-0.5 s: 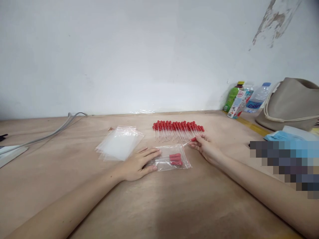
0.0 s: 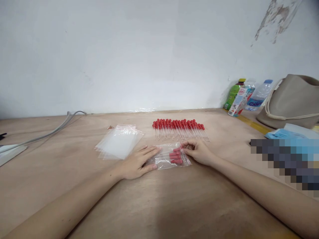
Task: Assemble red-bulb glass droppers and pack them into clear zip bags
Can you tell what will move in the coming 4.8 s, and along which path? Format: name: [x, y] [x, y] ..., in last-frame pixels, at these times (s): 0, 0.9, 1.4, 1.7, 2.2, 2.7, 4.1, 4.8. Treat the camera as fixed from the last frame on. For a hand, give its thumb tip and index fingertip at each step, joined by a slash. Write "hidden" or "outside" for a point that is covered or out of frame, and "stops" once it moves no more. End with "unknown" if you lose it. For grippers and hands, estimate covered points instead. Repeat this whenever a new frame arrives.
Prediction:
red-bulb glass dropper: hidden [178, 127] [180, 122] [196, 129] [182, 144] [176, 148] [167, 151] [166, 151]
right hand: [181, 151]/[180, 149] [174, 121]/[174, 120] [178, 115]/[178, 115] [200, 121]/[204, 121] [189, 138]/[192, 139] [182, 148]/[184, 144] [178, 145]/[178, 146] [177, 150]/[178, 150]

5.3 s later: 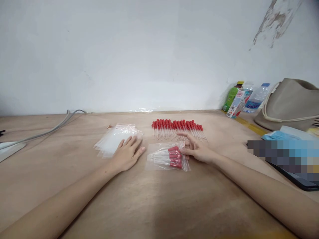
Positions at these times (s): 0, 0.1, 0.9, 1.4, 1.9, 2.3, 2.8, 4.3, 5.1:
clear zip bag: [167, 157] [166, 161] [141, 151] [140, 138] stops
clear zip bag: [120, 139] [119, 139] [111, 146] [111, 146] [135, 151] [160, 158] [161, 159] [164, 158] [164, 156]
red-bulb glass dropper: hidden hidden hidden hidden hidden hidden [167, 130] [184, 141] [173, 151]
left hand: [145, 149]/[143, 139] [143, 148]/[136, 144] [143, 162]/[144, 159] [139, 142]/[137, 131] unknown
right hand: [180, 151]/[177, 139] [179, 155]/[176, 150] [176, 163]/[169, 156] [175, 160]/[171, 156] [177, 156]/[170, 151] [177, 155]/[169, 150] [165, 129]/[165, 130] [182, 139]/[188, 137] [181, 152]/[179, 148]

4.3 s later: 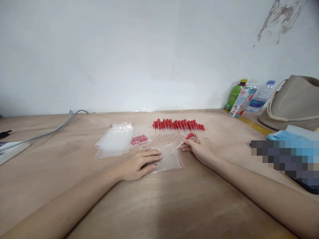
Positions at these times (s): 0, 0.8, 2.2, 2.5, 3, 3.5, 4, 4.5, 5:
red-bulb glass dropper: [185, 141] [174, 151] [168, 159] stops
red-bulb glass dropper: hidden hidden [172, 129] [167, 126] [187, 127] [177, 147] [167, 155] stops
left hand: [154, 167]/[164, 158] [155, 168]/[164, 154] [155, 166]/[162, 157] [156, 166]/[162, 157] [156, 166]/[162, 154] [156, 166]/[162, 150] [156, 166]/[163, 152] stops
right hand: [183, 139]/[189, 137] [182, 153]/[180, 148] [172, 125]/[171, 125] [163, 120]/[164, 121] [189, 115]/[190, 115] [185, 143]/[188, 142] [179, 151]/[179, 155] [170, 120]/[170, 121] [176, 111]/[175, 112]

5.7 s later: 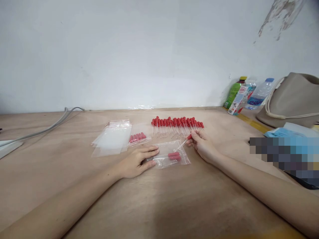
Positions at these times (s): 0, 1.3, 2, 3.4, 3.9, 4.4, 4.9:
red-bulb glass dropper: [185, 141] [165, 155] [165, 155] hidden hidden hidden hidden
red-bulb glass dropper: hidden [178, 126] [189, 123] [165, 150] stops
red-bulb glass dropper: hidden hidden hidden hidden hidden [180, 126] [193, 134]
right hand: [191, 131]/[191, 134] [177, 121]/[176, 120] [191, 113]/[192, 111] [176, 148]/[176, 150] [183, 144]/[181, 144] [178, 122]/[181, 122] [194, 125]/[199, 124]

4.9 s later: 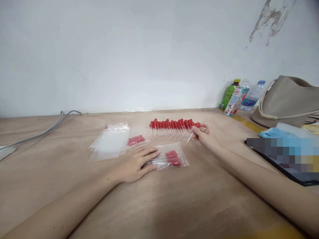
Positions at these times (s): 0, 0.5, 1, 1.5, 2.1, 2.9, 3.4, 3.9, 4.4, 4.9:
clear zip bag: [166, 156] [166, 156] [166, 156] [165, 155] [166, 156] [157, 128] [137, 136] stops
clear zip bag: [110, 141] [110, 141] [110, 141] [110, 141] [110, 141] [110, 141] [110, 139] [113, 140] [163, 160] [163, 160]
red-bulb glass dropper: [191, 136] [175, 146] [170, 150] [166, 149] [162, 150] hidden hidden hidden hidden hidden
right hand: [192, 126]/[196, 126] [182, 143]/[181, 141] [178, 147]/[179, 146] [176, 148]/[176, 145] [177, 145]/[177, 148] [165, 127]/[166, 125] [142, 135]/[144, 140] [174, 142]/[175, 146] [173, 127]/[173, 128] [167, 122]/[169, 123]

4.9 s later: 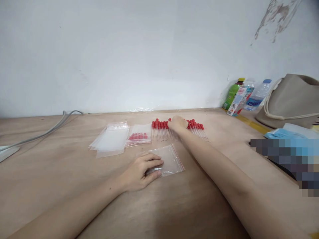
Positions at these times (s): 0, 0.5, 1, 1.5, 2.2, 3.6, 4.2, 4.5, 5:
red-bulb glass dropper: [170, 126] [187, 139] [178, 150] [176, 154] [164, 163] [168, 164] stops
red-bulb glass dropper: hidden hidden hidden hidden hidden [181, 123] [190, 143] [181, 151] [170, 160]
left hand: [160, 173]/[167, 163] [158, 172]/[167, 162] [158, 172]/[167, 156] [159, 172]/[167, 157] [160, 173]/[166, 157] [160, 174]/[166, 158] [159, 170]/[165, 154] stops
right hand: [169, 122]/[171, 123] [189, 129]/[195, 126] [185, 145]/[188, 143] [184, 158]/[185, 151] [179, 163]/[174, 160] [180, 125]/[182, 124] [188, 140]/[196, 136] [188, 149]/[191, 146] [180, 159]/[179, 158]

